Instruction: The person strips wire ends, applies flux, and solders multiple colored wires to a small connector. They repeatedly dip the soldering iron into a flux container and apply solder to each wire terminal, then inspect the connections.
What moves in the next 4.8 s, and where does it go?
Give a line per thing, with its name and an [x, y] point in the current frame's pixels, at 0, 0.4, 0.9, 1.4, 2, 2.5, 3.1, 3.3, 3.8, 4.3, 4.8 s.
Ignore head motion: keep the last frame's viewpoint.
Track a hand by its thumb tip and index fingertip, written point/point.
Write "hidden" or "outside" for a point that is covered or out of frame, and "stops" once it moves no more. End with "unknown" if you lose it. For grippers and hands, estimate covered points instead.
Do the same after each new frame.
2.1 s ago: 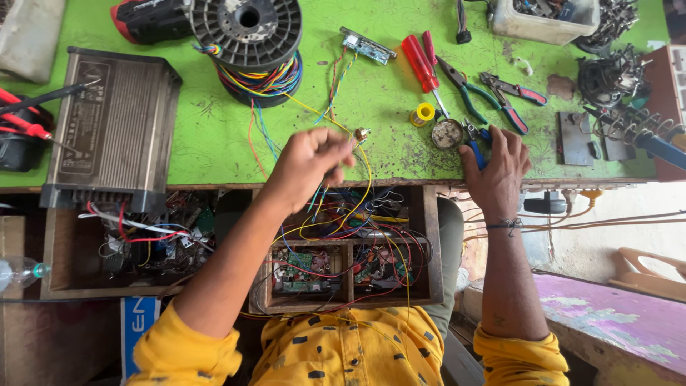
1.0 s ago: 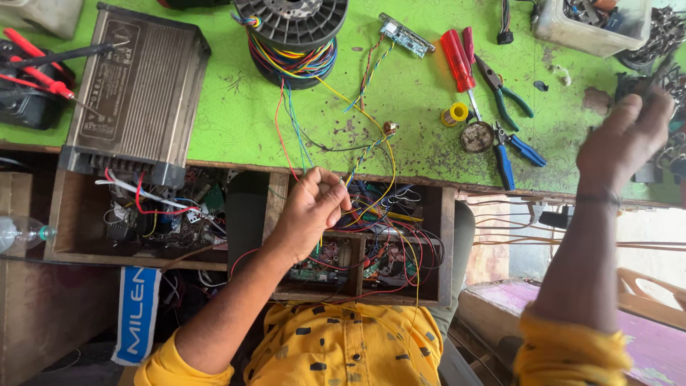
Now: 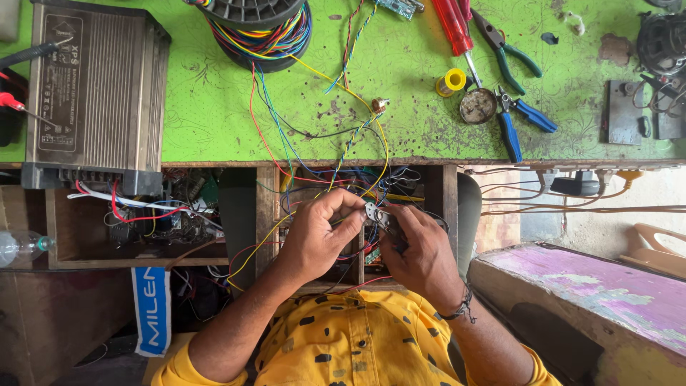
wire stripper with red and black handles: [386, 223] [384, 227] [386, 228] [410, 204] [388, 220] [383, 227] [383, 230] [383, 231] [381, 230] [381, 231] [397, 243]
bunch of colored wires: [348, 212] [348, 215] [347, 216] [367, 215] [354, 203] [352, 212] [352, 213] [352, 215] [352, 214] [352, 214] [357, 216]
left hand: [362, 216]/[362, 208] [363, 217]/[362, 211] [363, 219]/[360, 218] [375, 223]/[374, 217] [357, 209]/[359, 207] [363, 215]/[365, 215] [361, 218]/[363, 215] [361, 219]/[363, 217] [361, 219]/[362, 217] [361, 219]/[362, 218] [364, 221]/[365, 226]
right hand: [383, 234]/[386, 208] [381, 239]/[386, 219] [387, 245]/[391, 233] [388, 222]/[386, 218] [377, 232]/[386, 209] [380, 241]/[386, 220] [382, 246]/[386, 230] [382, 247]/[385, 228] [382, 247]/[389, 233] [385, 247]/[389, 232] [390, 251]/[390, 249]

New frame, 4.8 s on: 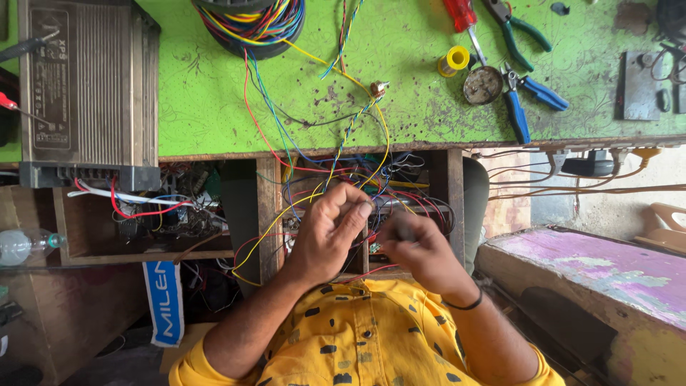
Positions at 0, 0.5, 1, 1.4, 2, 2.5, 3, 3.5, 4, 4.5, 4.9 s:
wire stripper with red and black handles: [402, 228] [435, 192] [387, 212] [383, 215] [382, 214] [384, 213] [476, 172] [536, 39] [541, 44] stops
small round flux tin: [482, 86] [482, 86] [482, 86] [482, 86] [482, 86] [482, 86] [482, 86] [482, 86] [512, 69] [382, 177] [368, 196]
bunch of colored wires: [360, 203] [361, 190] [355, 192] [352, 193] [351, 193] [354, 191] [351, 201] [354, 165] [355, 163] [351, 175] [348, 179]
left hand: [367, 207]/[369, 212] [361, 194]/[369, 186] [360, 196]/[364, 199] [358, 198]/[361, 200] [358, 198]/[360, 201] [361, 196]/[363, 204] [353, 200]/[360, 210] [359, 168]/[369, 164] [358, 168]/[363, 165] [350, 186]/[351, 183] [350, 187]/[347, 186]
right hand: [395, 238]/[395, 235] [425, 199]/[425, 186] [376, 221]/[383, 192] [376, 226]/[382, 200] [380, 227]/[384, 211] [386, 228]/[394, 221] [462, 167]/[462, 178] [489, 43]/outside [477, 91]/[521, 40] [374, 204]/[394, 151] [362, 222]/[382, 165]

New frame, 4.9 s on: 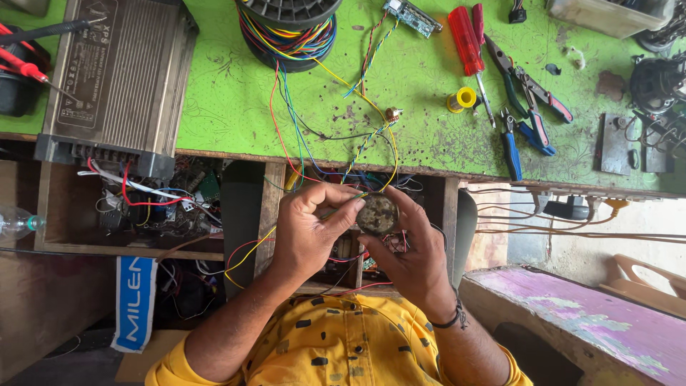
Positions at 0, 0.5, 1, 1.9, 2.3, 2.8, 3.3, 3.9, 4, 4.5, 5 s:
small round flux tin: [377, 214] [389, 205] [385, 211] [385, 209] [386, 211] [452, 168] [480, 133] stops
bunch of colored wires: [356, 197] [359, 196] [362, 201] [362, 205] [362, 204] [368, 205] [337, 159] [370, 121] [368, 125] [368, 130] [362, 130]
small metal potentiometer connector: [392, 115] [392, 115] [392, 115] [392, 115] [392, 115] [392, 115] [392, 115] [391, 124] [383, 131] [381, 131] [376, 133]
left hand: [357, 204]/[354, 203] [360, 205]/[361, 203] [363, 210]/[360, 215] [369, 214]/[359, 228] [369, 214]/[360, 228] [366, 212]/[365, 220] [337, 166]/[338, 170] [381, 120]/[383, 117] [380, 119]/[380, 120] [378, 129]/[374, 132] [370, 131]/[362, 132]
right hand: [364, 239]/[389, 188] [373, 231]/[402, 184] [375, 235]/[395, 190] [381, 232]/[393, 189] [381, 233]/[393, 190] [428, 185]/[468, 156] [411, 133]/[413, 103] [389, 117]/[387, 106] [386, 122]/[385, 115] [386, 130]/[388, 123] [385, 135]/[386, 129]

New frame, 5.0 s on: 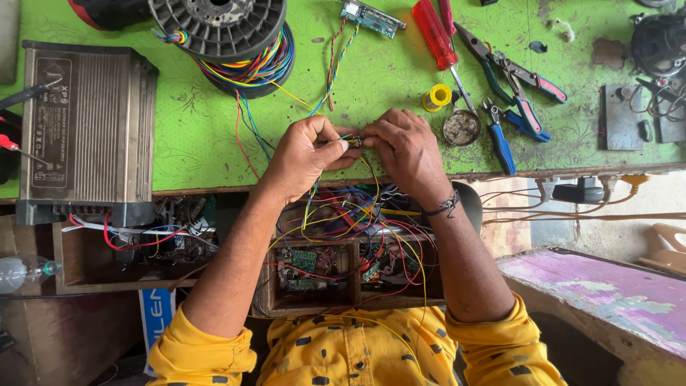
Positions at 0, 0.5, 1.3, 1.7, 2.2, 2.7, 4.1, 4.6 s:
blue-handled soldering iron: outside outside [646, 258] [487, 186] [479, 182] [478, 178] [444, 211] [439, 211]
right hand: [367, 141]/[367, 134] outside [653, 273]/[664, 262] [483, 195]/[501, 192] [479, 193]/[496, 188] [484, 189]/[498, 184] [463, 228]/[471, 217] [454, 224]/[461, 213]

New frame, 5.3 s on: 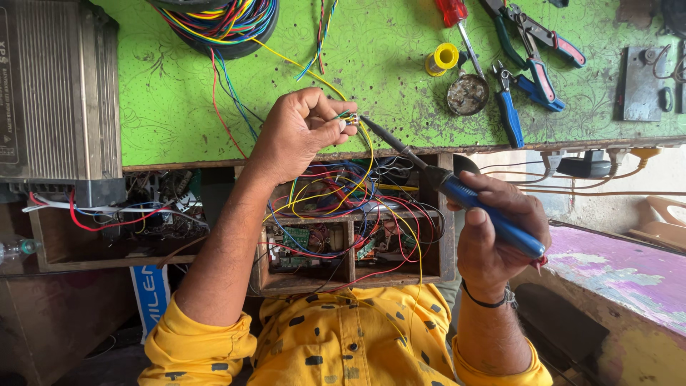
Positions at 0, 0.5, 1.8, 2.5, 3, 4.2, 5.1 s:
blue-handled soldering iron: [452, 188] [449, 157] [436, 193] [445, 190] [457, 174] [474, 155] [498, 181]
left hand: [340, 120]/[331, 123] [340, 120]/[330, 122] [340, 133]/[331, 136] [340, 134]/[328, 138] [341, 134]/[329, 138] [339, 116]/[337, 117] [336, 117]/[338, 115]
right hand: [477, 211]/[486, 199] [439, 192]/[447, 179] [455, 216]/[456, 196] [464, 219]/[466, 196] [449, 202]/[449, 188] [462, 188]/[482, 170] [503, 208]/[514, 191]

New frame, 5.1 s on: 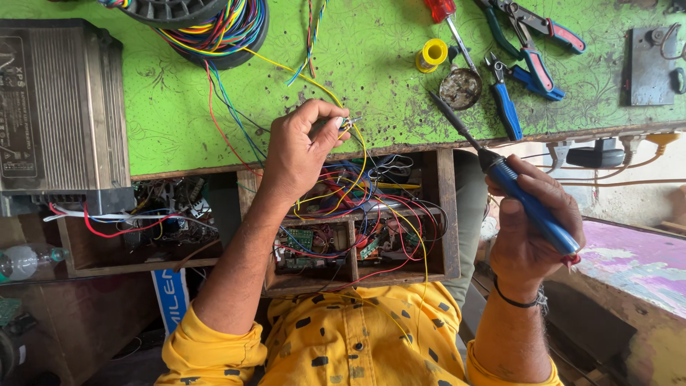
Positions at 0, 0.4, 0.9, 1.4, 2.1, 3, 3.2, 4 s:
blue-handled soldering iron: [503, 175] [493, 174] [473, 151] [472, 149] [484, 128] [491, 104] [492, 115] [451, 171]
right hand: [508, 201]/[520, 183] [501, 200]/[511, 183] [478, 171]/[488, 152] [477, 169]/[487, 150] [494, 140]/[498, 126] [495, 107]/[499, 96] [506, 118]/[508, 104] [470, 185]/[471, 172]

